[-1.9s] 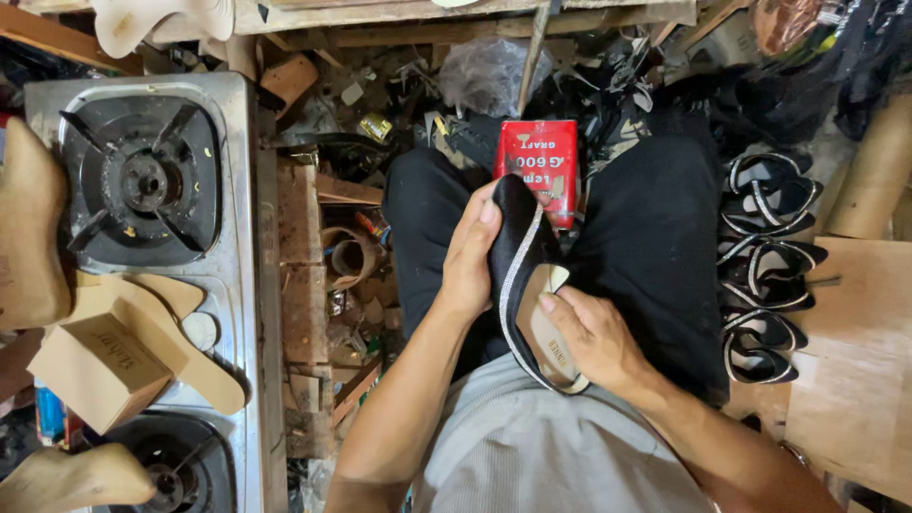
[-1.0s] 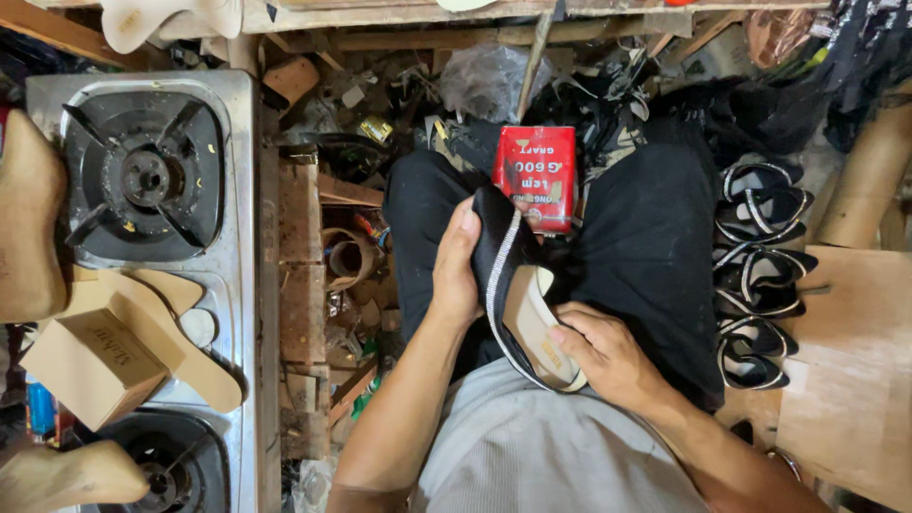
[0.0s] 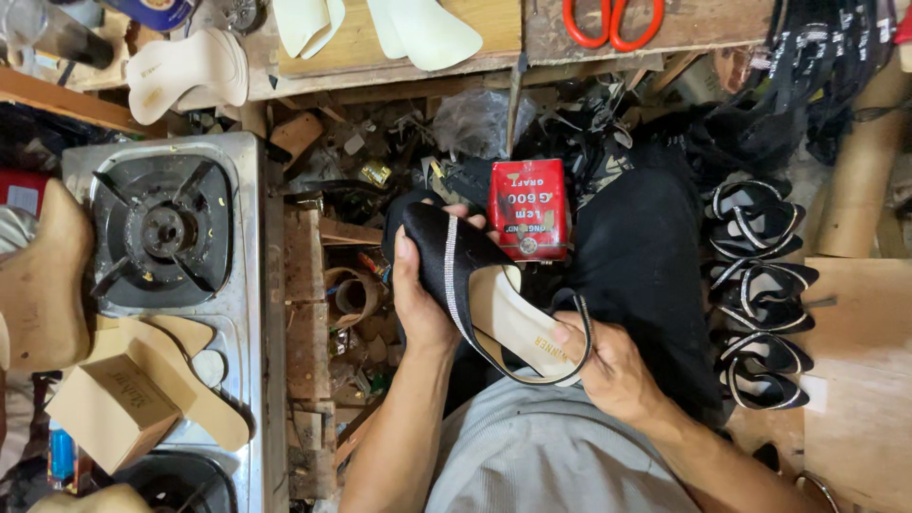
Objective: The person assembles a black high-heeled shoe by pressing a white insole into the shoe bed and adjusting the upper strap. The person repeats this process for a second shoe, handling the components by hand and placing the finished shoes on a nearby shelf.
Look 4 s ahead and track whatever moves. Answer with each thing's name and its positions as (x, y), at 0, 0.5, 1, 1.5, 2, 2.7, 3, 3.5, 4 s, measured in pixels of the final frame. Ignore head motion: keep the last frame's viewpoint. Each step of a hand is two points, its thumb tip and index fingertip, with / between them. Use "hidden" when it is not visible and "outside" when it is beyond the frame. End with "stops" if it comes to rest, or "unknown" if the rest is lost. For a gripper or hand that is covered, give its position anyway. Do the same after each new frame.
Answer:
black high-heeled slingback shoe: (487, 296) (494, 375) (551, 322) (584, 304) (589, 322) (559, 315) (557, 319) (540, 304) (541, 375)
left hand: (398, 241)/(434, 206) (478, 301)/(533, 267) (576, 284)/(575, 211) (565, 253)/(565, 189) (577, 253)/(585, 228) (536, 245)/(548, 227) (544, 248)/(554, 228) (489, 227)/(500, 201) (491, 347)/(508, 341)
right hand: (559, 334)/(553, 341) (599, 331)/(572, 322) (611, 237)/(590, 220) (613, 229)/(597, 197) (611, 248)/(596, 224) (578, 300)/(579, 264) (573, 274)/(573, 276) (592, 315)/(569, 280) (588, 360)/(581, 328)

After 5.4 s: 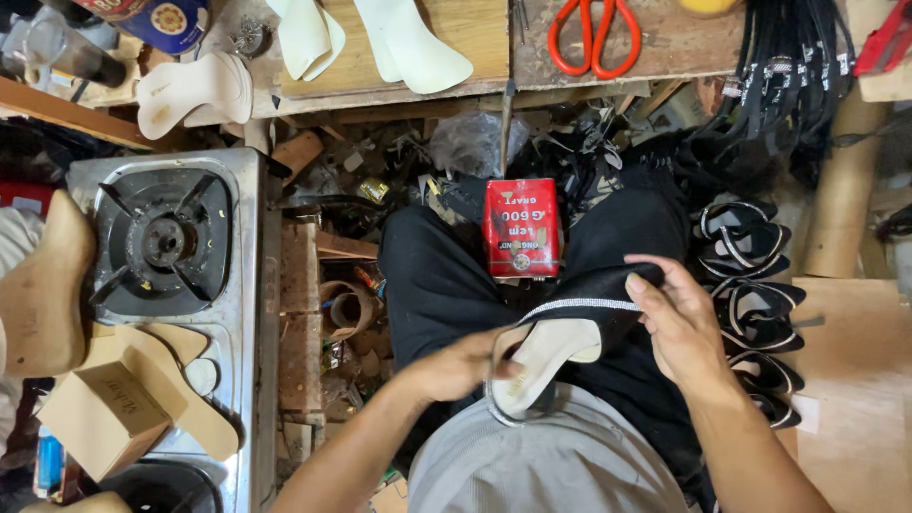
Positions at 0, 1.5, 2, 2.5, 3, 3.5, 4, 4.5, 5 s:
black high-heeled slingback shoe: (567, 335) (567, 327) (574, 322) (564, 324) (547, 274) (547, 302) (534, 316) (504, 299) (477, 355)
left hand: (521, 372)/(545, 331) (507, 358)/(532, 342) (536, 334)/(531, 363) (520, 341)/(540, 352) (511, 304)/(525, 310) (465, 276)/(487, 244) (496, 256)/(541, 245) (429, 235)/(489, 224) (373, 249)/(462, 241)
right hand: (633, 283)/(628, 260) (629, 257)/(619, 244) (632, 264)/(622, 252) (633, 263)/(621, 248) (563, 313)/(580, 250) (559, 301)/(552, 300) (549, 306)/(541, 302) (554, 356)/(546, 327) (586, 324)/(563, 301)

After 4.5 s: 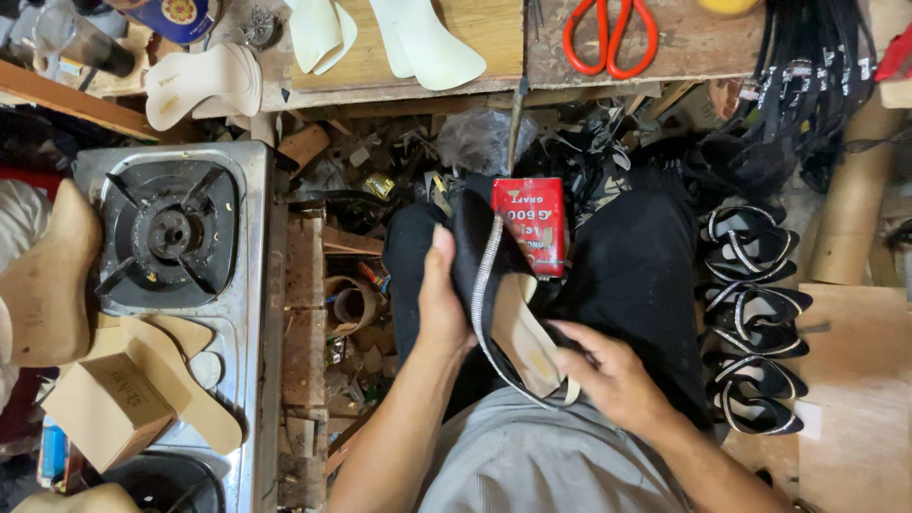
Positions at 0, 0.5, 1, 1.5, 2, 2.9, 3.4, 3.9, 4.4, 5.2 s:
black high-heeled slingback shoe: (510, 299) (481, 355) (508, 411) (525, 373) (518, 371) (522, 344) (527, 350) stops
left hand: (437, 233)/(498, 223) (382, 247)/(471, 241) (542, 391)/(564, 301) (552, 315)/(543, 254) (542, 309)/(534, 254) (519, 280)/(508, 225) (532, 290)/(518, 235) (525, 294)/(512, 240) (531, 296)/(517, 241) (537, 300)/(525, 236)
right hand: (559, 357)/(552, 328) (593, 326)/(569, 302) (574, 317)/(553, 320) (582, 283)/(577, 270) (570, 314)/(567, 270) (564, 316)/(577, 273) (554, 304)/(559, 291) (551, 318)/(553, 297) (554, 319)/(557, 301) (562, 315)/(559, 300)

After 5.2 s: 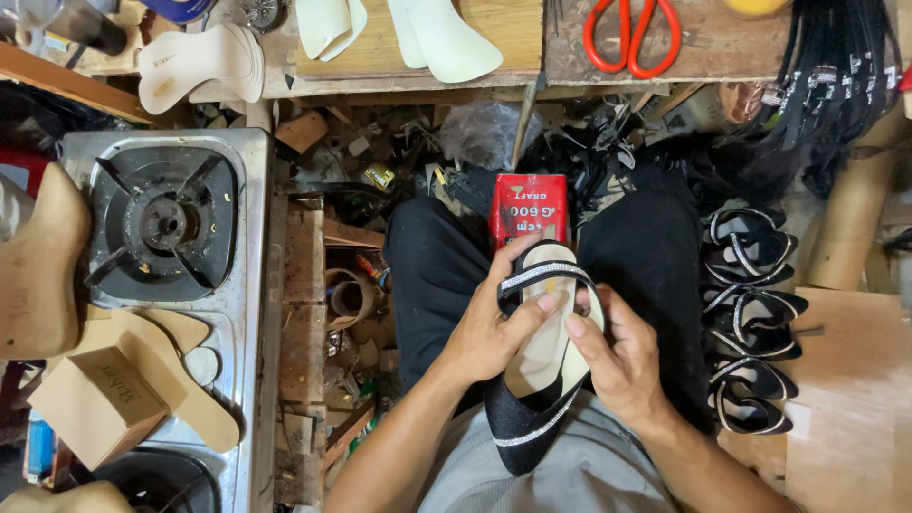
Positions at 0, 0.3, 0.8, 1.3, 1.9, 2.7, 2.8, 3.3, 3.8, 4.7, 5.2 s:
black high-heeled slingback shoe: (539, 356) (539, 354) (533, 343) (537, 374) (535, 270) (511, 286) (511, 286) (504, 292) (522, 303) (525, 303) (553, 268)
left hand: (549, 304)/(536, 238) (556, 303)/(542, 237) (540, 298)/(530, 223) (554, 378)/(567, 254) (441, 258)/(457, 213) (437, 236)/(463, 199) (437, 234)/(464, 201) (413, 234)/(490, 204) (447, 249)/(523, 227) (453, 240)/(527, 220) (453, 230)/(478, 192)
right hand: (573, 319)/(569, 303) (577, 311)/(573, 300) (601, 317)/(583, 295) (576, 333)/(575, 286) (633, 297)/(588, 296) (585, 329)/(547, 338) (584, 332)/(543, 334) (555, 371)/(540, 338) (550, 360)/(546, 346) (579, 325)/(544, 332) (586, 352)/(619, 277)

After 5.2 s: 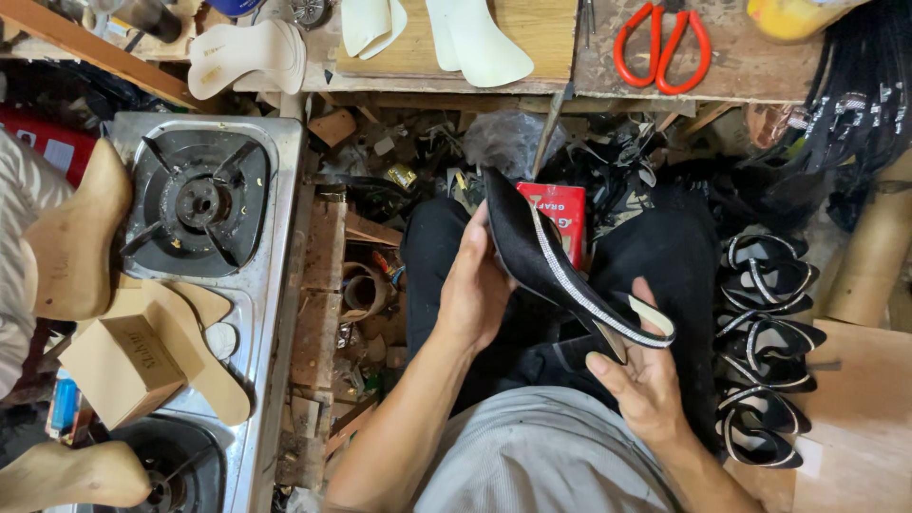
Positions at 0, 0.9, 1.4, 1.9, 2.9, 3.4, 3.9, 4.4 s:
black high-heeled slingback shoe: (567, 274) (667, 190) (797, 68) (731, 12) outside outside stops
right hand: (594, 360)/(632, 288) (697, 261)/(697, 224) (834, 166)/(834, 113) (757, 97)/(761, 46) outside outside outside outside

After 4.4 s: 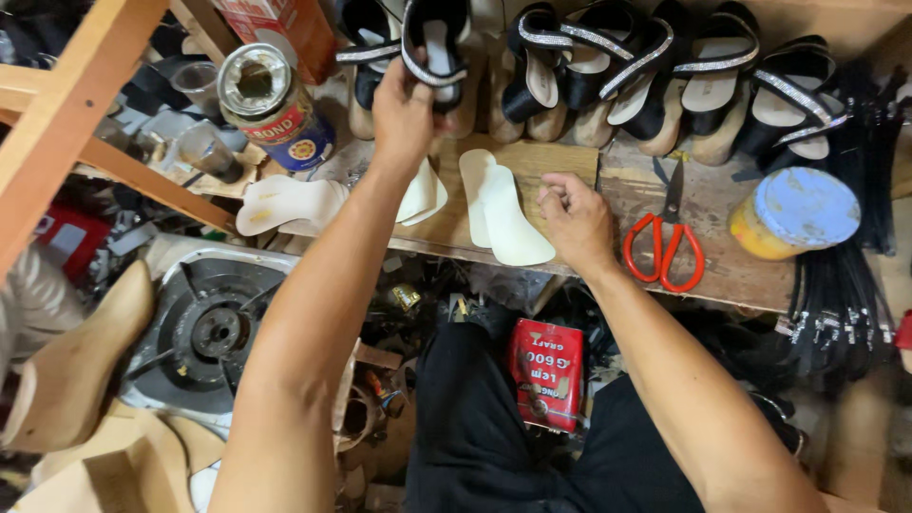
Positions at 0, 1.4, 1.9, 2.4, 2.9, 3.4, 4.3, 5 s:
black high-heeled slingback shoe: (436, 48) (567, 490) (567, 490) (567, 490) (563, 493) (565, 452) (594, 462) (595, 468)
white insole: (512, 218) (577, 204) (556, 421) (574, 419) (621, 458) (588, 494) (603, 466) (586, 457)
left hand: (434, 66)/(433, 33) (489, 457)/(495, 432) (526, 382)/(547, 379) (517, 414)/(502, 379) outside/(509, 444) (523, 475)/(528, 412) (530, 420)/(554, 409) (534, 426)/(555, 414)
right hand: (543, 183)/(541, 170) (614, 194)/(614, 176) (595, 430)/(595, 397) (590, 444)/(593, 426) (624, 495)/(620, 466) outside/(598, 484) (603, 494)/(611, 459) (598, 492)/(604, 457)

